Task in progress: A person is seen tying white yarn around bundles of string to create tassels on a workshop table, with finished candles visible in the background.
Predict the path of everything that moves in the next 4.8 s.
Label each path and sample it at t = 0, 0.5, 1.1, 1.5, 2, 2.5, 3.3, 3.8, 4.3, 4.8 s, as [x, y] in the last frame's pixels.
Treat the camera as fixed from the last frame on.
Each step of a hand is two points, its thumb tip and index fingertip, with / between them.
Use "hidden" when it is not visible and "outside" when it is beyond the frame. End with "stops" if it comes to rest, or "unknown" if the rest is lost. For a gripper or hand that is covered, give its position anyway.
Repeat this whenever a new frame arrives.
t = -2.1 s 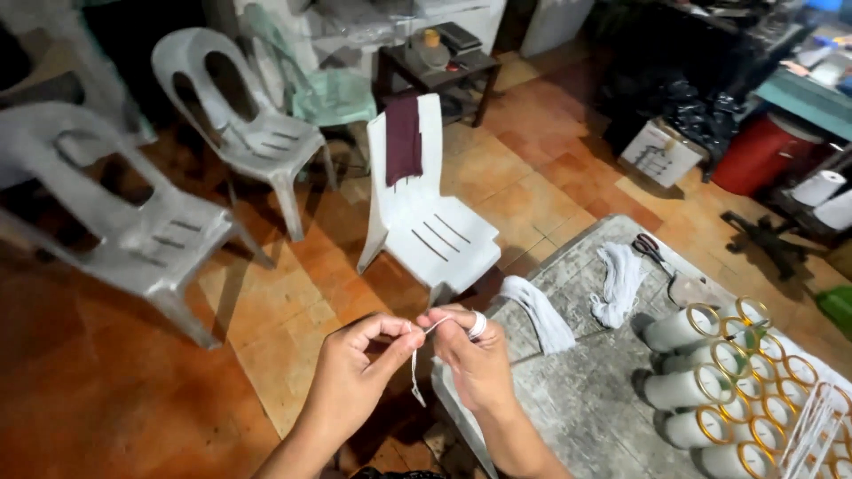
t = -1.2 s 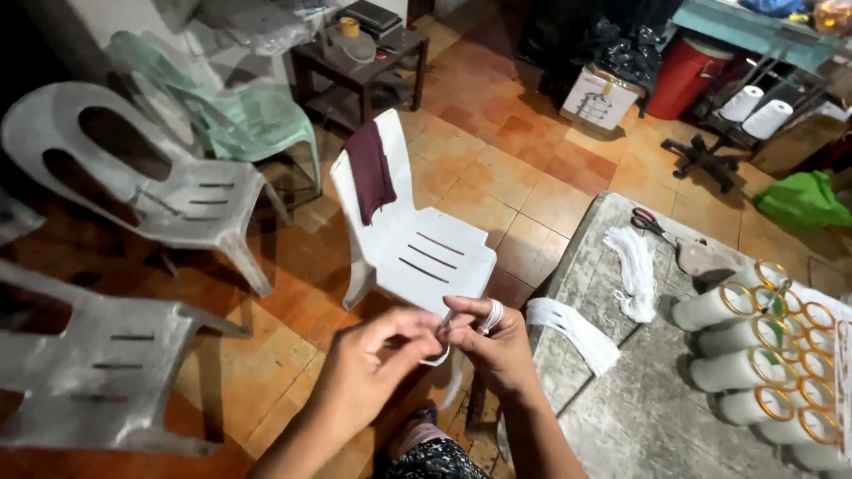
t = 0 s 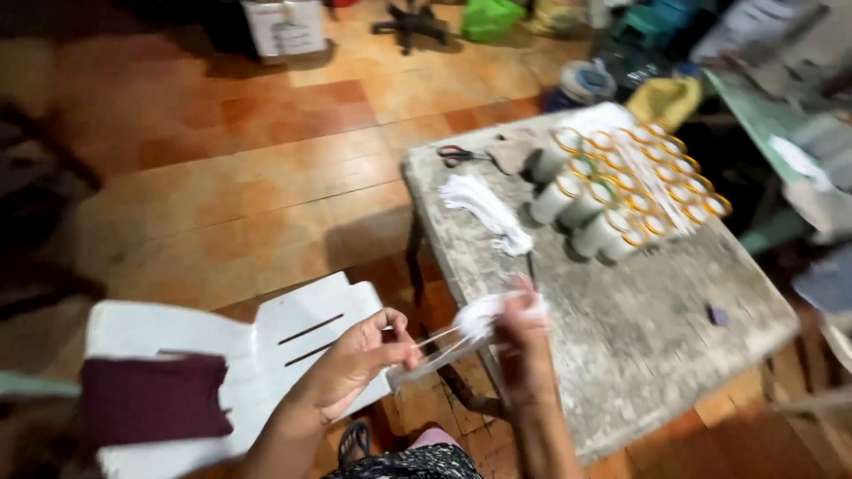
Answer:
small bunch of white strings: [473, 335] [678, 317] [609, 255] [556, 271] [511, 211] [501, 213] [488, 238] [487, 250] [484, 253] [483, 256]
left hand: [413, 348]/[402, 335] [486, 279]/[487, 263] [531, 154]/[527, 162] [531, 184]/[528, 186] [487, 216]/[487, 220] [484, 211]/[482, 214] [487, 225]/[495, 218] [491, 237]/[491, 237] [488, 236]/[493, 236] [488, 243]/[486, 244]
right hand: [504, 313]/[516, 286] [695, 313]/[716, 325] [627, 290]/[636, 300] [570, 302]/[569, 305] [500, 201]/[503, 200] [491, 200]/[494, 198] [488, 241]/[491, 240] [491, 242]/[493, 244] [490, 250]/[487, 253] [493, 255]/[489, 257]

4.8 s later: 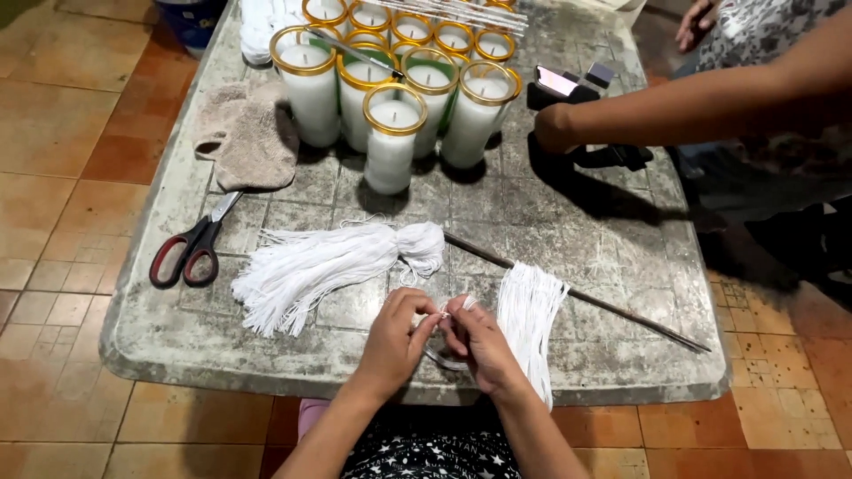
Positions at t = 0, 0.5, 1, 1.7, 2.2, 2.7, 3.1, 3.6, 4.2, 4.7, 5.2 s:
small bunch of white strings: [450, 330] [437, 331] [433, 332] [438, 340] [445, 358] [449, 354] [444, 349] [445, 339] [440, 335] [441, 337] [443, 342]
left hand: [438, 312]/[435, 315] [422, 308]/[417, 303] [415, 311]/[416, 304] [416, 308]/[415, 295] [441, 326]/[438, 327] [435, 324]/[430, 326] [429, 329]/[426, 327] [416, 325]/[416, 327] [428, 304]/[420, 318] [436, 317]/[429, 334] [432, 320]/[426, 336]
right hand: [451, 307]/[451, 314] [436, 317]/[443, 330] [435, 330]/[432, 324] [438, 328]/[433, 331] [442, 316]/[434, 311] [446, 317]/[437, 314] [436, 322]/[431, 319] [454, 313]/[450, 310] [447, 319]/[439, 320] [425, 327]/[426, 309] [421, 332]/[431, 317]

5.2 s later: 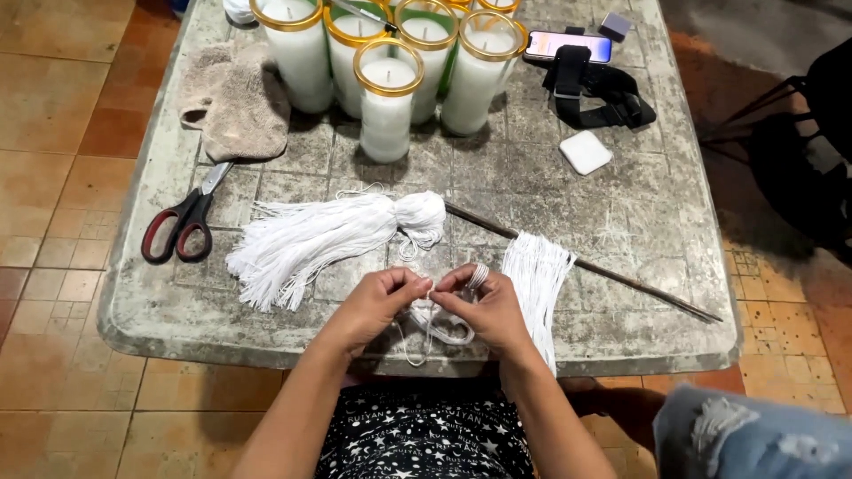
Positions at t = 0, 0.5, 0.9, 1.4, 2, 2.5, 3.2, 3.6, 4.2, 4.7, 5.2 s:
small bunch of white strings: [446, 313] [447, 314] [436, 317] [444, 311] [453, 287] [462, 289] [533, 267] [462, 236] [459, 236] [527, 399] [524, 273]
left hand: [434, 290]/[428, 307] [432, 308]/[433, 322] [413, 272]/[413, 281] [431, 302]/[425, 308] [444, 277]/[449, 275] [431, 283]/[421, 281] [396, 296]/[390, 298] [410, 243]/[412, 233] [415, 238]/[423, 225] [407, 226]/[410, 217] [400, 286]/[414, 273]
right hand: [423, 303]/[434, 288] [439, 290]/[442, 287] [432, 300]/[424, 309] [428, 308]/[426, 292] [483, 250]/[431, 258] [515, 232]/[445, 233] [541, 234]/[525, 237] [423, 238]/[439, 235] [429, 234]/[433, 236] [550, 416]/[553, 441] [517, 266]/[520, 258]

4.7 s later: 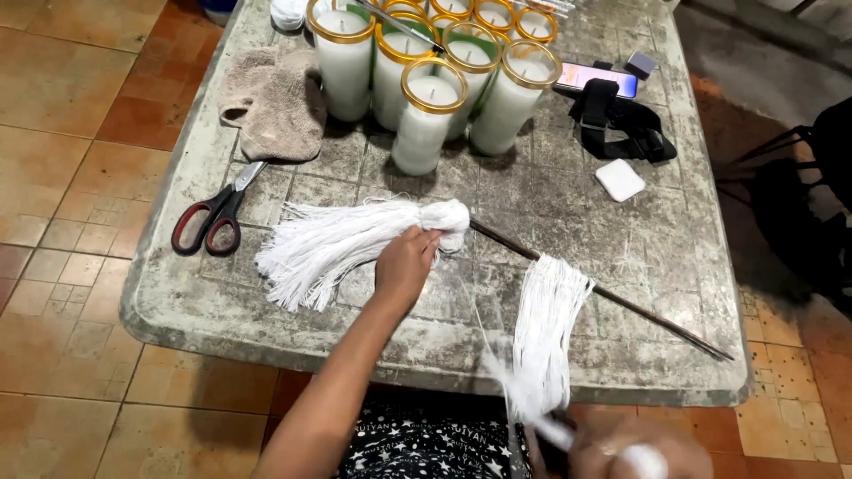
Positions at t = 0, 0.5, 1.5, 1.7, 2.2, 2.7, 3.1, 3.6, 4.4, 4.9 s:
small bunch of white strings: [559, 428] [553, 299] [476, 303] [455, 302] [440, 302] [440, 303] [441, 303] [442, 302] [538, 310] [470, 312]
left hand: [437, 243]/[439, 233] [431, 303]/[444, 290] [377, 319]/[375, 299] [397, 331]/[396, 323] [411, 327]/[404, 325] [396, 324]/[387, 325] [407, 323]/[398, 325] [385, 313]/[378, 311] [417, 313]/[434, 322] [433, 323]/[434, 320]
right hand: [597, 450]/[597, 475] [545, 292]/[548, 284] [444, 319]/[462, 319] [427, 322]/[437, 309] [417, 321]/[423, 317] [419, 321]/[427, 320] [418, 321]/[426, 319] [419, 323]/[427, 321] [547, 266]/[555, 263] [440, 332]/[448, 320]

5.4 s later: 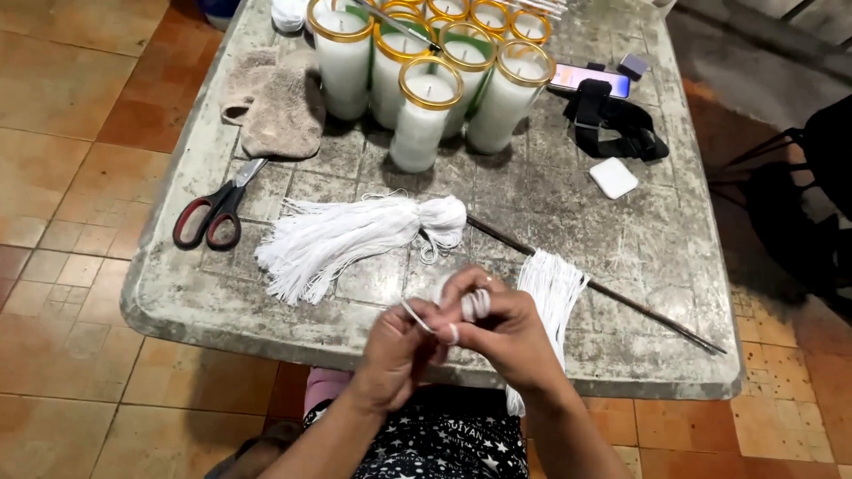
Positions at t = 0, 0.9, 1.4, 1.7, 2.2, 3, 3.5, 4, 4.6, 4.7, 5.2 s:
small bunch of white strings: [466, 309] [482, 296] [480, 299] [470, 303] [464, 299] [466, 285] [466, 276] [454, 285] [565, 282] [512, 256] [485, 235]
left hand: [449, 324]/[441, 326] [470, 286]/[454, 274] [464, 261]/[463, 260] [461, 260]/[458, 261] [436, 248]/[440, 252] [444, 268]/[435, 269] [451, 267]/[448, 260] [451, 294]/[434, 275] [399, 338]/[395, 353] [407, 291]/[398, 299] [439, 252]/[438, 239]
right hand: [439, 330]/[442, 325] [452, 265]/[459, 262] [462, 262]/[462, 263] [468, 254]/[458, 263] [464, 264]/[459, 266] [442, 263]/[438, 268] [502, 235]/[454, 232] [474, 254]/[443, 246] [585, 231]/[572, 231] [503, 241]/[493, 231] [458, 244]/[459, 237]

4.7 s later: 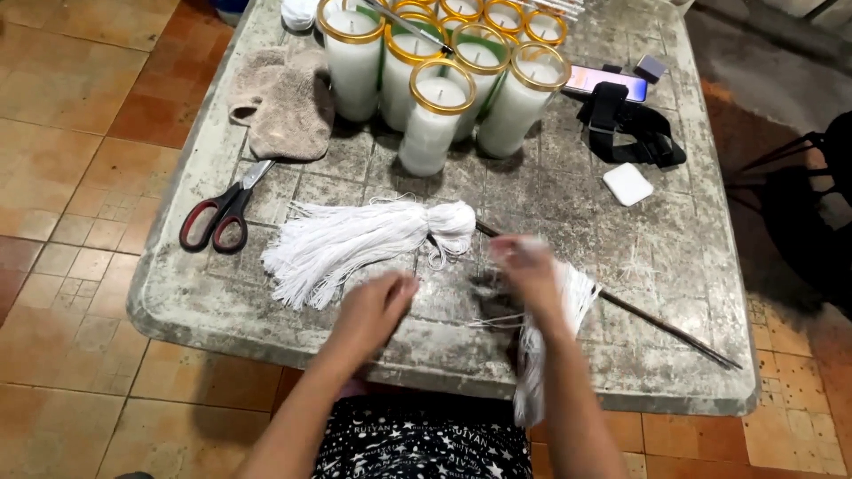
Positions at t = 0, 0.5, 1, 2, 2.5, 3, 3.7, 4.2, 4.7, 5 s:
small bunch of white strings: [526, 266] [497, 243] [477, 252] [487, 284] [508, 276] [521, 275] [459, 288] [479, 283] [484, 274] [482, 275]
small white square box: [627, 184] [627, 184] [627, 184] [627, 184] [646, 185] [705, 190] stops
left hand: [417, 300]/[408, 308] [450, 260]/[450, 246] [447, 255]/[449, 247] [430, 249]/[449, 243] [472, 270]/[501, 260] [419, 292]/[429, 290] [440, 283]/[445, 291] [450, 279]/[455, 284] [461, 285]/[463, 291] [460, 276]/[450, 275]
right hand: [517, 250]/[506, 240] [469, 251]/[470, 244] [450, 259]/[452, 252] [470, 318]/[478, 313] [483, 297]/[504, 296] [506, 285]/[513, 267] [431, 302]/[441, 309] [449, 300]/[444, 288] [456, 272]/[453, 277] [458, 272]/[459, 276]

